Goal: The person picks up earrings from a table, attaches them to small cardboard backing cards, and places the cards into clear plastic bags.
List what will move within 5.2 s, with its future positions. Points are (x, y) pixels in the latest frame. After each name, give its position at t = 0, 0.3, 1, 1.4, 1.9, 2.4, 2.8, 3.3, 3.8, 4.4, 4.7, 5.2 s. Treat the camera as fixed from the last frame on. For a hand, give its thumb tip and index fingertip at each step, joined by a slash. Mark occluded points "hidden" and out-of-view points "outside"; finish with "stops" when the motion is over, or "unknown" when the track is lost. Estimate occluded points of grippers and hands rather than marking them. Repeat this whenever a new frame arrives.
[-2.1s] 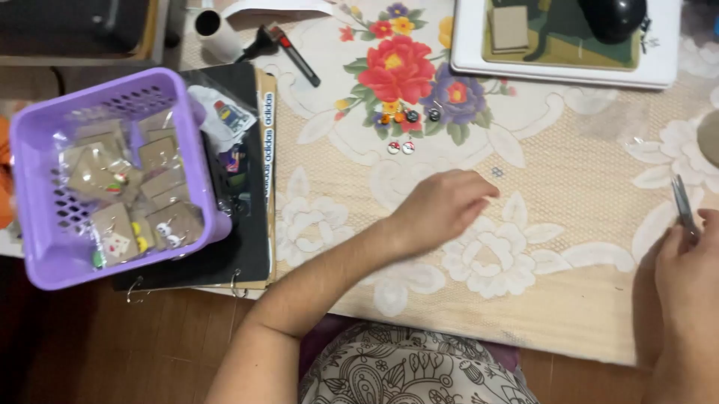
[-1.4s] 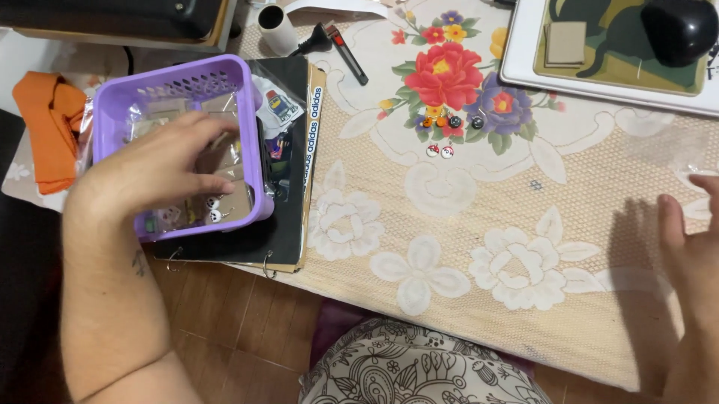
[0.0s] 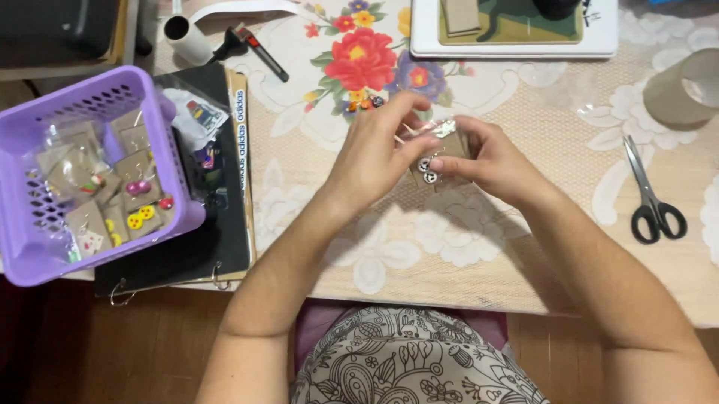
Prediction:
purple plastic basket: (90, 174) (90, 174) (246, 159) (519, 145) (593, 116) stops
bagged card with white face earrings: (438, 159) (475, 148) (528, 127) (693, 71) (638, 75) (425, 176) (415, 185) (411, 207) (419, 217) stops
bagged card with dark earrings: hidden (487, 173) (538, 155) (683, 122) (639, 126) (434, 203) (430, 201) (434, 217) stops
brown cardboard backing card: hidden hidden hidden hidden hidden (418, 154) (399, 165) (387, 165) (401, 167) (418, 154) (421, 151) (416, 154)
small clear plastic bag: hidden hidden hidden hidden hidden hidden (399, 165) (387, 163) (398, 165) (410, 159) (414, 159) (407, 163)
red round earring: hidden hidden hidden hidden hidden hidden hidden (395, 170) (407, 172) (422, 153) (420, 157) (414, 158)
red round earring: hidden hidden hidden hidden hidden hidden hidden (380, 173) (394, 176) (423, 163) stops
left hand: (438, 147)/(429, 108) (248, 199)/(153, 170) (354, 258)/(346, 260) (529, 224)/(541, 224) (628, 188)/(640, 199) (372, 126)/(378, 124) (398, 166)/(401, 153) (379, 152)/(380, 139) (384, 159)/(370, 120) (387, 158)/(377, 151) (388, 157)/(377, 152) (385, 157)/(370, 146)
right hand: (425, 173)/(425, 139) (472, 143)/(476, 123) (526, 120)/(529, 108) (712, 56)/outside (657, 53)/(665, 28) (425, 165)/(429, 152) (427, 161)/(424, 154) (417, 178)/(411, 174) (405, 184)/(413, 174) (439, 154)/(441, 149) (445, 151)/(448, 142) (436, 154)/(440, 145)

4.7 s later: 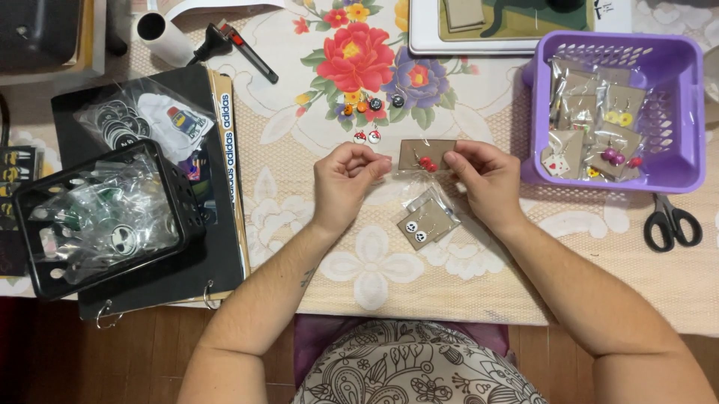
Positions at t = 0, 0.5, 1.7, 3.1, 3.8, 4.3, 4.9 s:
purple plastic basket: (617, 113) (617, 113) (562, 128) stops
brown cardboard backing card: (426, 155) (420, 159) (407, 195) (414, 195) (409, 176) (396, 164) (397, 198)
small clear plastic bag: (418, 164) (411, 168) (410, 191) (413, 187) (412, 178) (437, 160) (440, 171)
red round earring: (425, 162) (418, 163) (401, 201) (409, 198) (402, 183) (396, 172) (386, 196)
red round earring: (431, 167) (426, 169) (400, 210) (415, 207) (411, 188) (407, 174) (396, 196)
left hand: (391, 163)/(379, 158) (387, 163)/(370, 151) (389, 170)/(395, 176) (393, 187)/(390, 173) (393, 180)/(393, 175) (382, 170)/(379, 163) (391, 168)/(387, 149)
right hand: (450, 154)/(454, 144) (442, 158)/(445, 148) (529, 207)/(527, 197) outside (430, 176)/(419, 168) (475, 146)/(468, 139) (471, 156)/(468, 147)

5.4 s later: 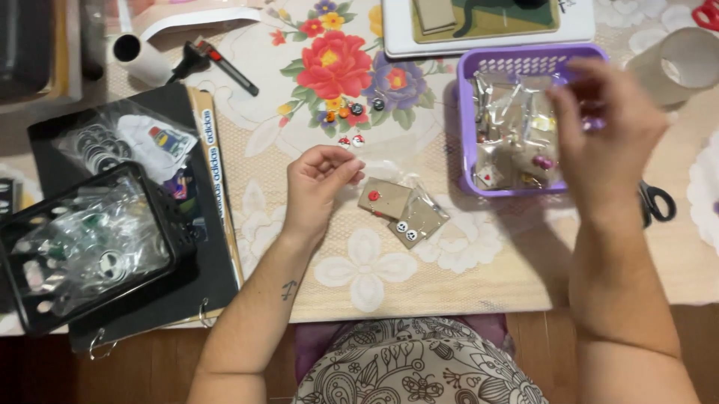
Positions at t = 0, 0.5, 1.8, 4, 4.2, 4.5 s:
purple plastic basket: (534, 119) (534, 119) (569, 99) (595, 113) (577, 114) (552, 116)
translucent plastic cup: (676, 67) (661, 76) outside hidden hidden hidden
small clear plastic bag: (380, 160) (383, 165) (376, 175) (349, 207) (334, 213) (339, 202)
left hand: (359, 164)/(352, 157) (363, 168)/(359, 162) (353, 162)/(349, 143) (346, 180)/(333, 157) (332, 198)/(318, 168) (348, 192)/(331, 157)
right hand: (550, 82)/(566, 69) (657, 92)/(666, 72) (644, 95)/(631, 106) (628, 160)/(669, 110) unknown

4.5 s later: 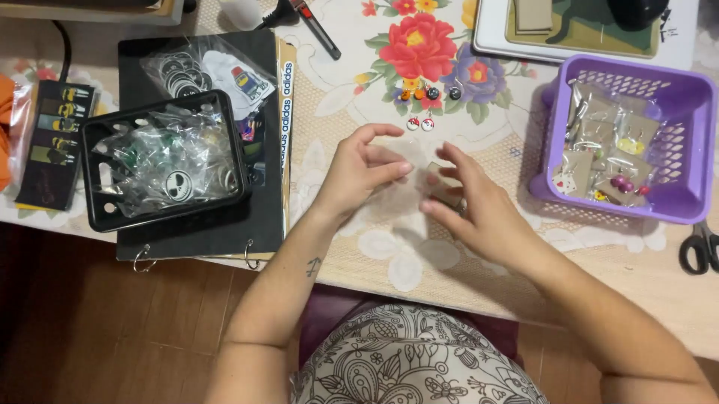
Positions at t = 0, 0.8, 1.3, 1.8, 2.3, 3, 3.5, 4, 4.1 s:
small clear plastic bag: (399, 180) (434, 140) (445, 127) (452, 126) (442, 133) (422, 132) (423, 133) (426, 134) (430, 134)
left hand: (411, 171)/(401, 133) (300, 176)/(307, 157) (306, 164)/(310, 141) (447, 116)/(440, 103) (447, 113)/(445, 103) (419, 115)/(430, 80) (429, 106)/(426, 85) (405, 82)/(407, 65) (414, 91)/(408, 72)
right hand: (422, 210)/(443, 146) (462, 133)/(457, 134) (468, 132)/(461, 131) (471, 130)/(469, 118) (444, 143)/(444, 136) (434, 176)/(426, 175) (439, 159)/(431, 172) (439, 157)/(430, 156) (441, 155)/(431, 153)

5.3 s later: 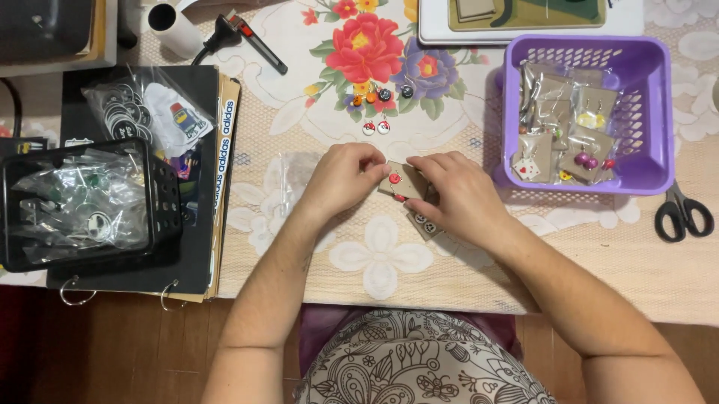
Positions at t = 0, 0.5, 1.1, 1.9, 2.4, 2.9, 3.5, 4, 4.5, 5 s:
brown cardboard backing card: (404, 182) (418, 176) (404, 161) (429, 163) (386, 157) (379, 155) (373, 147) (373, 140) (353, 132) (340, 124)
red round earring: (394, 177) (404, 169) (417, 159) hidden hidden hidden hidden hidden (390, 125) (403, 132)
red round earring: (400, 198) hidden hidden hidden (380, 175) (378, 171) (376, 167) (362, 162) (347, 157) (333, 152)
left hand: (384, 171)/(385, 167) (415, 177)/(418, 172) (404, 162)/(402, 162) (418, 177)/(414, 173) (379, 151)/(378, 149) (378, 150)/(375, 150) (373, 143)/(372, 141) (375, 144)/(375, 143) (342, 130)/(344, 130) (329, 119)/(329, 120)
right hand: (412, 204)/(410, 160) (421, 177)/(427, 155) (416, 181)/(433, 167) (423, 167)/(433, 167) (397, 146)/(403, 147) (390, 144)/(397, 142) (384, 142)/(388, 141) (380, 139)/(387, 141) (389, 125)/(394, 124) (403, 121)/(404, 119)

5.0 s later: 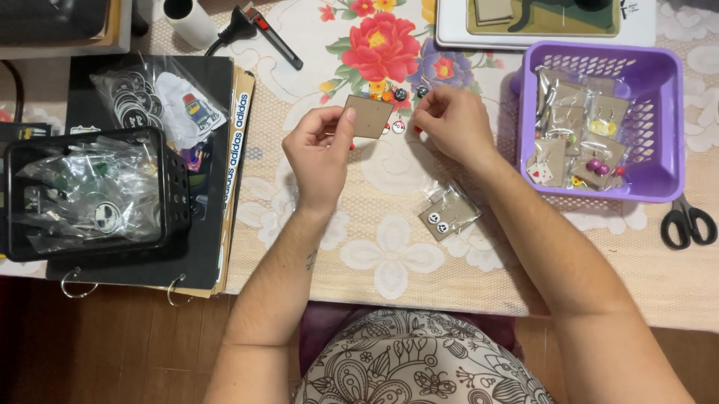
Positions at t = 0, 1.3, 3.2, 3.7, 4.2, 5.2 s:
bagged card with white face earrings: (446, 215) (446, 215) (446, 215) (446, 215) (445, 210) (418, 166)
brown cardboard backing card: (366, 117) (380, 118) (478, 20) (485, 12) (497, 0) (497, 0)
red round earring: (418, 129) hidden (431, 104) stops
red round earring: (352, 146) hidden (415, 122) stops
left hand: (349, 112)/(349, 113) (369, 123)/(372, 120) (376, 125)/(376, 116) (417, 172)/(415, 147) (445, 242)/(448, 182) (411, 164)/(396, 122)
right hand: (418, 118)/(419, 117) (378, 135)/(384, 138) (475, 20)/(494, 7) (449, 92)/(454, 61) (460, 213)/(466, 196) (442, 136)/(418, 137)

